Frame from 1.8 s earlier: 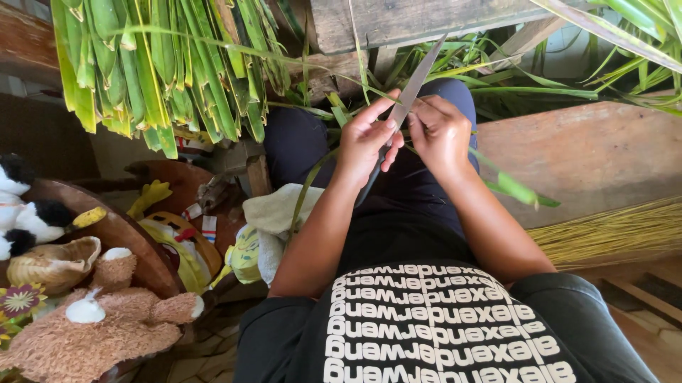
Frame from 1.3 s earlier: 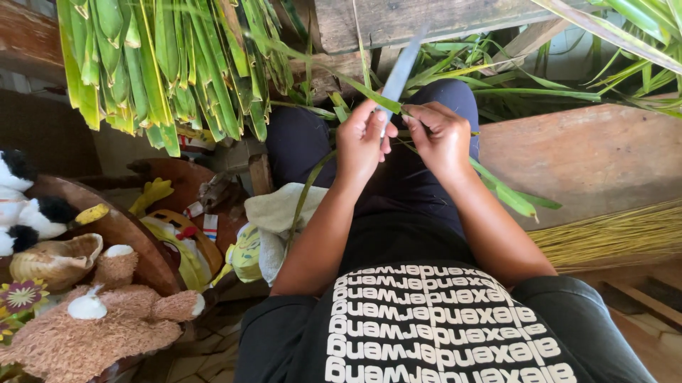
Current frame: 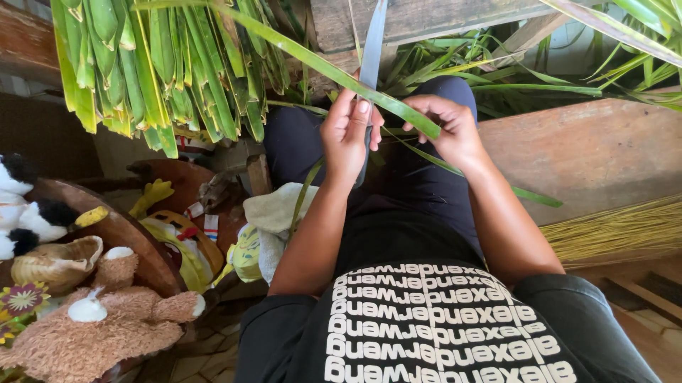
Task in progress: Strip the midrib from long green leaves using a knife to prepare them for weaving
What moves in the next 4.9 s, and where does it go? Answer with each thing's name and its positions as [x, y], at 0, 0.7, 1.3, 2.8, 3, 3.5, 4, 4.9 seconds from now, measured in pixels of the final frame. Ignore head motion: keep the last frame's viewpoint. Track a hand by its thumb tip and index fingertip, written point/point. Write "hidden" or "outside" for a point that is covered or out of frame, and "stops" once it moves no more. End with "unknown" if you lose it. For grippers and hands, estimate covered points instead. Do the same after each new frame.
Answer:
knife with black handle: [369, 83] [373, 85] [378, 88] [345, 38] [327, 27] [287, 9] [380, 69] [358, 79]
long green palm leaf: [357, 87] [370, 90] [372, 93] [346, 48] [340, 42] [381, 29] [382, 64] [368, 85]
left hand: [364, 103]/[358, 73] [367, 101]/[363, 74] [373, 104]/[371, 79] [341, 57]/[341, 36] [325, 42]/[325, 20] [290, 10]/outside [374, 84]/[369, 51] [353, 92]/[348, 61]
right hand: [411, 119]/[402, 109] [415, 118]/[402, 112] [391, 104]/[384, 102] [394, 78]/[388, 78] [399, 79]/[395, 78] [424, 74]/[417, 75] [424, 102]/[416, 101] [419, 124]/[416, 125]

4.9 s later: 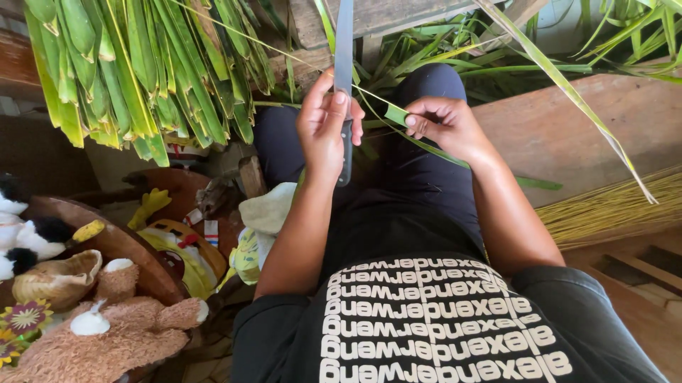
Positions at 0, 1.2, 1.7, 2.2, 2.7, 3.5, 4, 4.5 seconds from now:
knife with black handle: [343, 83] [336, 83] [364, 91] [398, 117] [396, 111] [389, 106] [380, 94] [349, 74]
long green palm leaf: [354, 87] [349, 89] [357, 84] [366, 75] [373, 78] [377, 75] [371, 82] [354, 80]
left hand: [339, 96]/[332, 65] [335, 92]/[337, 76] [361, 101]/[362, 72] [386, 132]/[387, 94] [386, 122]/[387, 88] [383, 113]/[381, 86] [373, 103]/[371, 82] [345, 85]/[344, 59]
right hand: [408, 122]/[405, 123] [404, 130]/[402, 135] [408, 119]/[406, 129] [410, 109]/[408, 112] [408, 99]/[405, 104] [400, 104]/[396, 104] [396, 109]/[390, 110] [395, 121]/[389, 120]

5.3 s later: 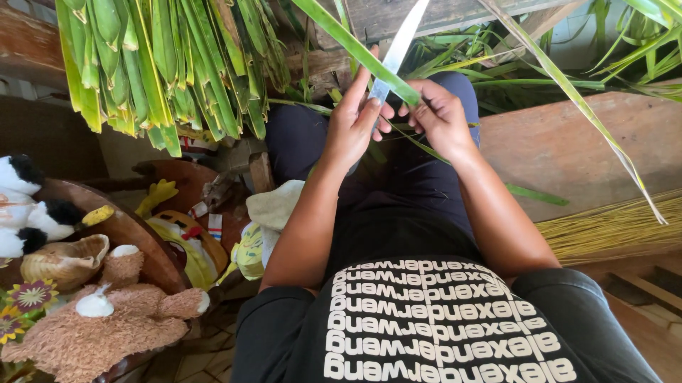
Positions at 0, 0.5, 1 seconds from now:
knife with black handle: [382, 85] [375, 84] [353, 71]
left hand: [380, 103]/[372, 53] [374, 101]/[368, 63] [355, 81]/[344, 43]
right hand: [412, 102]/[400, 90] [406, 105]/[396, 89] [403, 121]/[390, 105]

